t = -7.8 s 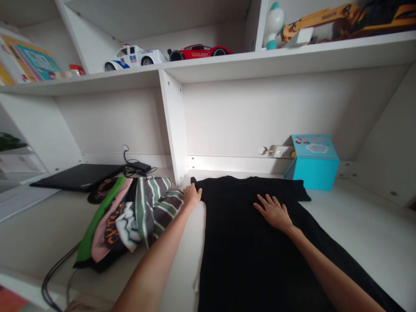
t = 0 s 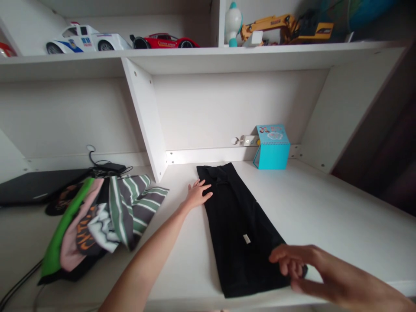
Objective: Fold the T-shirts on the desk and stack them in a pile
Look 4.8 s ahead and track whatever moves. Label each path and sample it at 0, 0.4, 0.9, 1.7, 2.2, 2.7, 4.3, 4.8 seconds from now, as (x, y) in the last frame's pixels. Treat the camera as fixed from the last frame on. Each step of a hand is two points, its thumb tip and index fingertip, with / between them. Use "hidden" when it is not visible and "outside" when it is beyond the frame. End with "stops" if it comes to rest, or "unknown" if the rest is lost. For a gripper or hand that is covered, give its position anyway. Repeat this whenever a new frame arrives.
black T-shirt with colorful print: (239, 225) (238, 225) (239, 232) (236, 216) (233, 213) (240, 167) (248, 202) (276, 198)
left hand: (212, 193)/(211, 186) (228, 230)/(223, 210) (237, 310)/(246, 287) (210, 184)/(209, 185) (205, 189)/(205, 185) (201, 166)/(206, 163) (216, 188)/(217, 181) (217, 194)/(219, 190)
right hand: (288, 275)/(269, 258) (265, 255)/(255, 231) (295, 301)/(270, 266) (238, 184)/(240, 183) (238, 180)/(240, 180) (266, 175)/(267, 169) (249, 216)/(250, 199) unknown

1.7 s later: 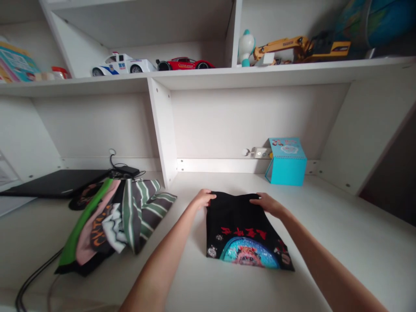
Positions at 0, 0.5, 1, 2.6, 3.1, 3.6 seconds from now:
black T-shirt with colorful print: (244, 232) (241, 229) (249, 179) (258, 218) (290, 217) (328, 216)
left hand: (219, 195)/(217, 196) (213, 199)/(213, 195) (210, 176)/(215, 173) (224, 200)/(225, 193) (225, 206)/(228, 202) (224, 209)/(227, 208)
right hand: (247, 198)/(250, 197) (248, 194)/(250, 194) (277, 191)/(278, 184) (258, 234)/(260, 216) unknown

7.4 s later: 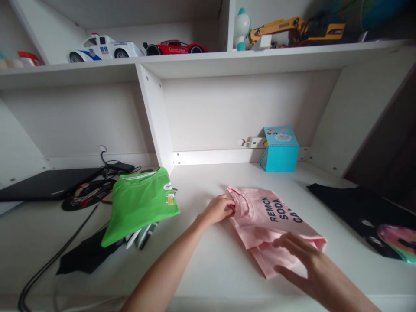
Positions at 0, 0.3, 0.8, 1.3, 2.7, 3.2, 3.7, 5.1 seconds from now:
pink T-shirt with lettering: (270, 224) (272, 215) (324, 257) (261, 221) (256, 210) (255, 209) (254, 207) (252, 232)
green T-shirt: (140, 204) (140, 204) (140, 204) (140, 204) (140, 204) (124, 199) (106, 192) (125, 188)
left hand: (231, 211)/(236, 209) (234, 206)/(237, 207) (280, 253)/(265, 244) (216, 176)/(212, 182) (228, 231)/(228, 228) unknown
right hand: (276, 261)/(270, 245) (284, 247)/(284, 257) unknown

